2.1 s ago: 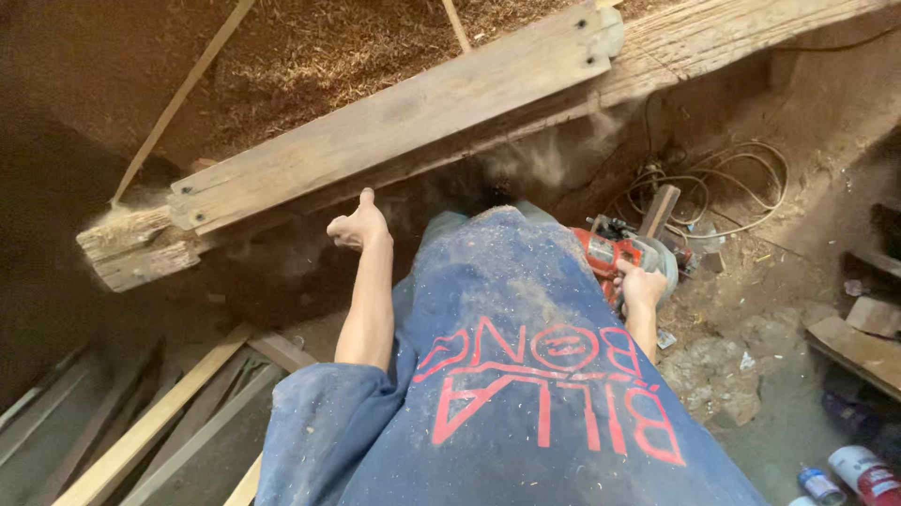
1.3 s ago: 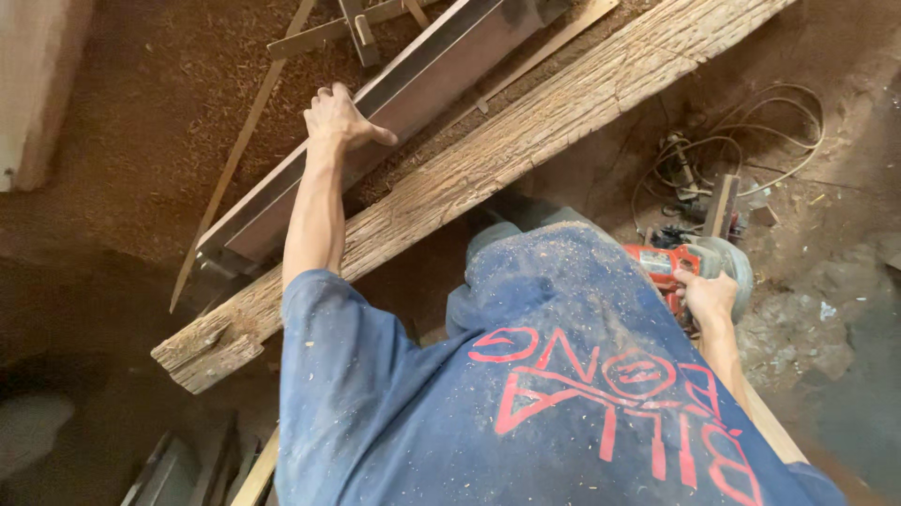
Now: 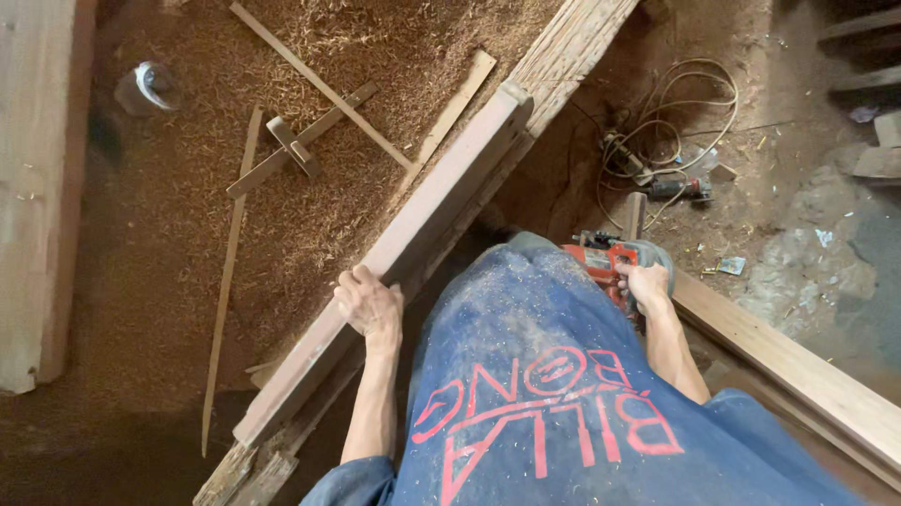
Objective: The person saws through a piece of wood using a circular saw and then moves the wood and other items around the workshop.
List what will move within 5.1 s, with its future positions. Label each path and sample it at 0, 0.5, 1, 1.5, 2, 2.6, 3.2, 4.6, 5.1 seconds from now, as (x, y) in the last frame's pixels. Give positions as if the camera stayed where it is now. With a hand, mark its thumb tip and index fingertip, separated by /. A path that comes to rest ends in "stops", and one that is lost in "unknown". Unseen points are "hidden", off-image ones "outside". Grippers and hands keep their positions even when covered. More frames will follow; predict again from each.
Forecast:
wooden plank with tenon ends: (387, 260) (391, 277) (376, 304) (383, 348) stops
red and grey circular saw: (622, 270) (644, 250) (648, 182) (595, 126) (578, 125) (560, 130) (551, 158) (401, 338) (373, 367)
wooden saw guide fence with metal rod: (635, 216) (642, 185) (591, 101) (462, 151) (462, 170) (448, 179) (442, 191) (302, 384) (281, 431)
left hand: (394, 287)/(360, 272) (378, 298)/(365, 277) (396, 312)/(353, 290) (544, 191)/(484, 200) (529, 184)/(468, 206) (517, 190)/(466, 199) (507, 217)/(454, 225) (377, 358)/(343, 373) (365, 377)/(321, 384)
right hand: (619, 266)/(623, 274) (642, 251)/(650, 249) (683, 225)/(669, 189) (683, 129)/(614, 141) (654, 141)/(608, 136) (627, 150)/(591, 142) (617, 183)/(582, 176) (429, 395)/(411, 389) (404, 430)/(380, 418)

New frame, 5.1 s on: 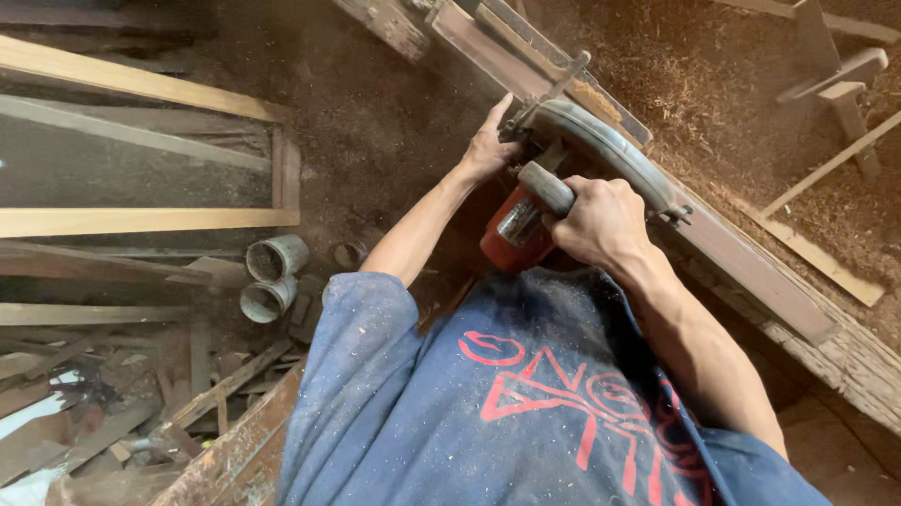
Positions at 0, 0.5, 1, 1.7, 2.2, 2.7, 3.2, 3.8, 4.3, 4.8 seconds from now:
wooden plank with tenon ends: (683, 214) (683, 214) (683, 214) (683, 214) (683, 214) (635, 164) (636, 136) outside stops
red and grey circular saw: (570, 169) (568, 165) (523, 126) (410, 46) (549, 179) (655, 476) (576, 438) (695, 417) (759, 347) (749, 358)
wooden saw guide fence with metal rod: (563, 70) (570, 80) (513, 11) outside (609, 6) (801, 500) (609, 456) (825, 414) outside outside
left hand: (519, 148)/(508, 93) (517, 145)/(511, 88) (477, 105)/(461, 65) (386, 34)/outside (445, 23)/outside (625, 200)/(664, 145) (651, 170)/(681, 120) (858, 17)/(838, 23) (740, 273)/(734, 256) (712, 286)/(704, 266)
right hand: (549, 219)/(553, 188) (548, 217)/(552, 186) (494, 162)/(496, 136) (370, 69)/(367, 51) (518, 237)/(539, 199) (633, 465)/(656, 479) (589, 442)/(594, 450) (691, 417)/(706, 430) (733, 355)/(781, 341) (725, 397)/(756, 365)

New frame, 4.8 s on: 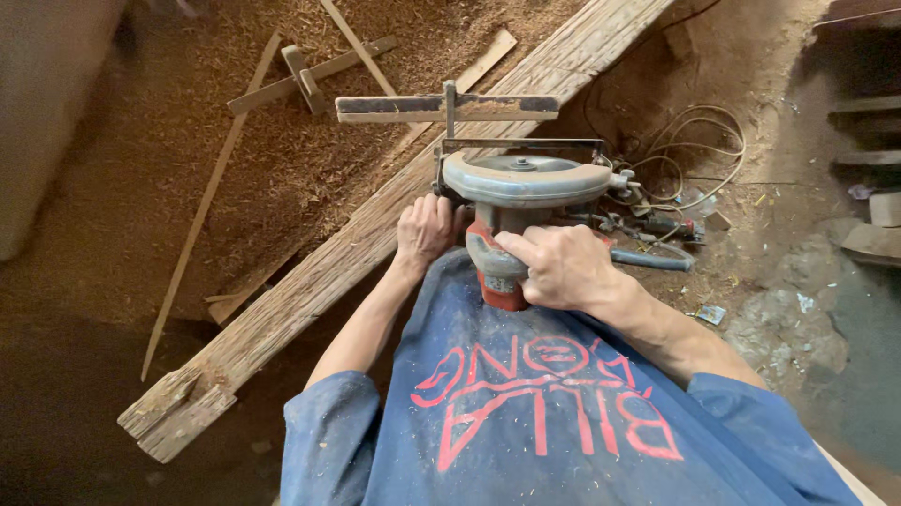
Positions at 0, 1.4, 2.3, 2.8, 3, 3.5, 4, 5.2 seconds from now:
red and grey circular saw: (521, 208) (467, 179) (377, 33) stops
wooden saw guide fence with metal rod: (448, 108) hidden (327, 128) (597, 286) (560, 355) hidden hidden hidden
right hand: (530, 269)/(499, 241) (492, 230)/(462, 203) (381, 127)/(393, 100) (554, 299)/(552, 295) (535, 350)/(527, 349) (581, 380)/(573, 384) (579, 344)/(574, 351) outside

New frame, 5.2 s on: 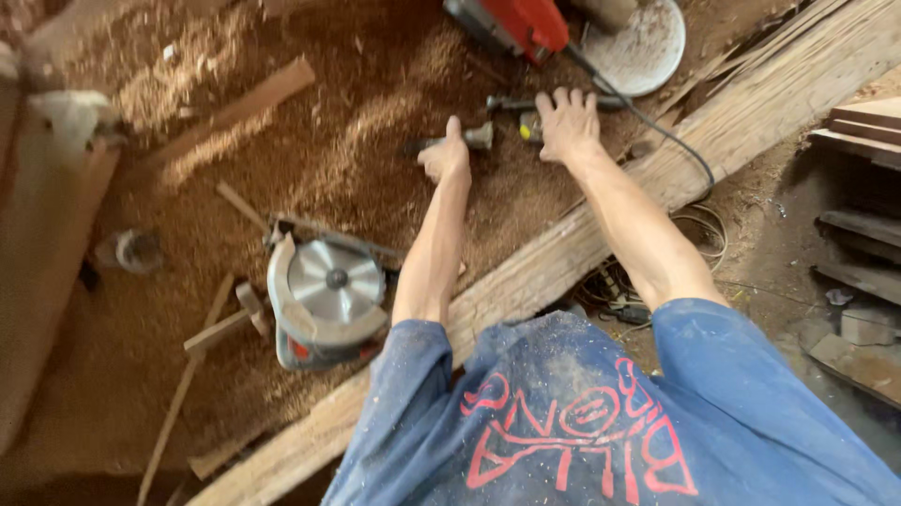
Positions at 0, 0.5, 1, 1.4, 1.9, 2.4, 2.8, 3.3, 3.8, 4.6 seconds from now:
yellow tape measure and pincers: (535, 124) (515, 157) (515, 186) (644, 243) (643, 408) (537, 447) (571, 447) hidden hidden hidden
small dark metal hammer: (458, 141) (474, 190) (507, 244) (611, 303) (620, 446) (527, 455) hidden hidden hidden hidden
red electric planer: (514, 24) (514, 24) (514, 24) (514, 24) (514, 24) (514, 24) (514, 24) (514, 24) (514, 24) outside
left hand: (456, 123)/(432, 156) (485, 180)/(484, 177) (513, 214)/(508, 173) (634, 270)/(594, 216) (596, 384)/(611, 342) (516, 255)/(533, 205) (509, 243)/(524, 198) (520, 249)/(525, 194) (555, 291)/(555, 236) (576, 244)/(541, 219)
right hand: (547, 151)/(545, 96) (523, 191)/(530, 166) (529, 234)/(518, 172) (635, 276)/(599, 230) (622, 412)/(627, 386) (540, 436)/(535, 434) (556, 434)/(549, 434) (503, 396)/(503, 395) (595, 418)/(593, 423) (524, 16)/outside

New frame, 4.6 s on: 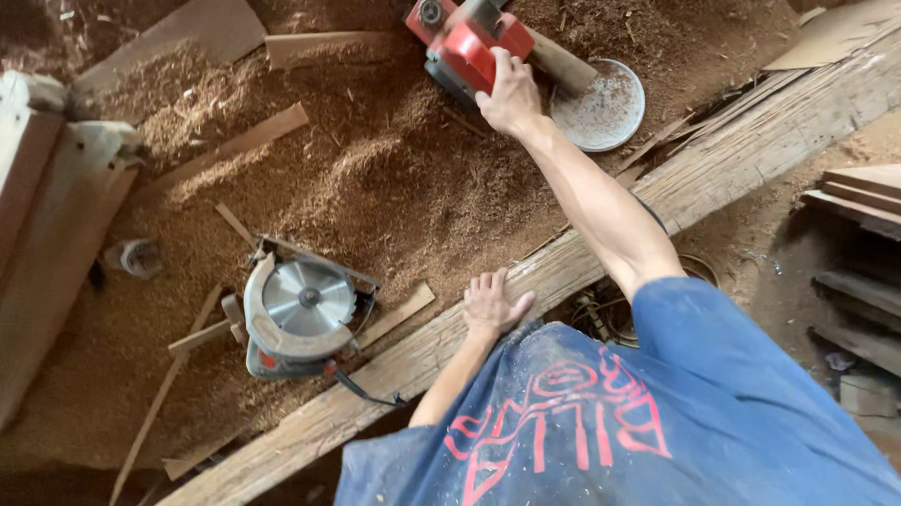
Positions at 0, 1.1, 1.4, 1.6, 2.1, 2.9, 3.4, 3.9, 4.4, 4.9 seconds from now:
red electric planer: (472, 49) outside (547, 451) (556, 415) (571, 384) hidden hidden hidden hidden (551, 392)
wooden-handled hatchet: (556, 59) hidden hidden hidden hidden (551, 51) (613, 63) (676, 155) (684, 111) (668, 122)
round white plastic lid: (598, 105) (598, 105) (598, 105) (598, 105) (598, 105) (598, 105) (598, 105) (611, 113) (614, 111) (600, 164)
wooden marking gauge: hidden hidden hidden hidden hidden hidden hidden outside (476, 120) (507, 235)
left hand: (532, 297)/(502, 270) (510, 263)/(476, 249) (512, 264)/(479, 256) (510, 271)/(475, 273) (507, 274)/(492, 263) (544, 288)/(518, 270) (511, 198)/(500, 195) outside (479, 143)/(491, 159) (540, 250)/(545, 252)
right hand: (486, 96)/(497, 56) outside (565, 458)/(564, 454) (568, 416)/(570, 415) (585, 382)/(585, 380) (599, 116)/(613, 83) (637, 124)/(604, 100) (654, 120)/(658, 131) (656, 97)/(659, 87) (642, 135)/(640, 125)

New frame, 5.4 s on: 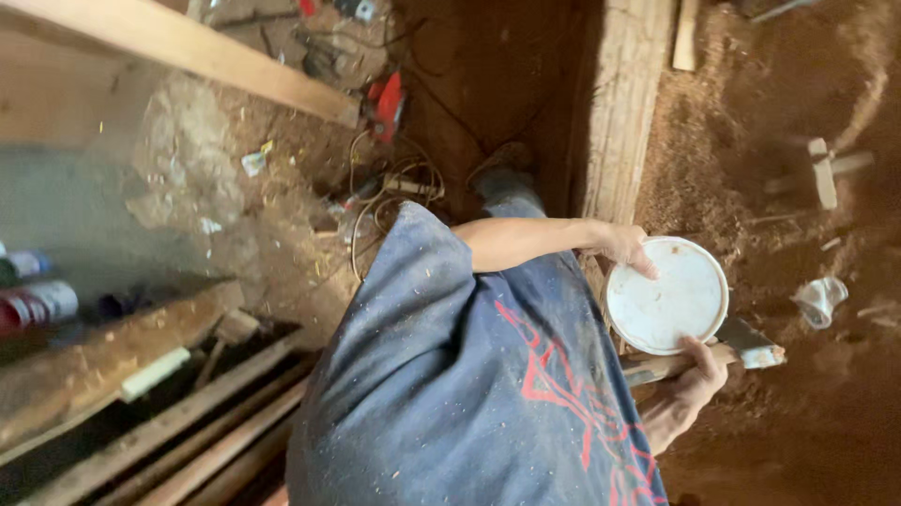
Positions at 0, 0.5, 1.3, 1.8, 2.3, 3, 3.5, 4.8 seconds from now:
wooden-handled hatchet: (697, 363) (602, 282) (511, 62) outside outside outside outside outside
round white plastic lid: (666, 295) (421, 126) (398, 86) outside outside outside outside outside
left hand: (657, 277)/(657, 260) (415, 139)/(414, 139) (380, 106)/(383, 110) outside outside outside outside outside
right hand: (677, 332)/(681, 330) (614, 278)/(612, 281) (544, 115)/(542, 119) outside outside outside outside outside

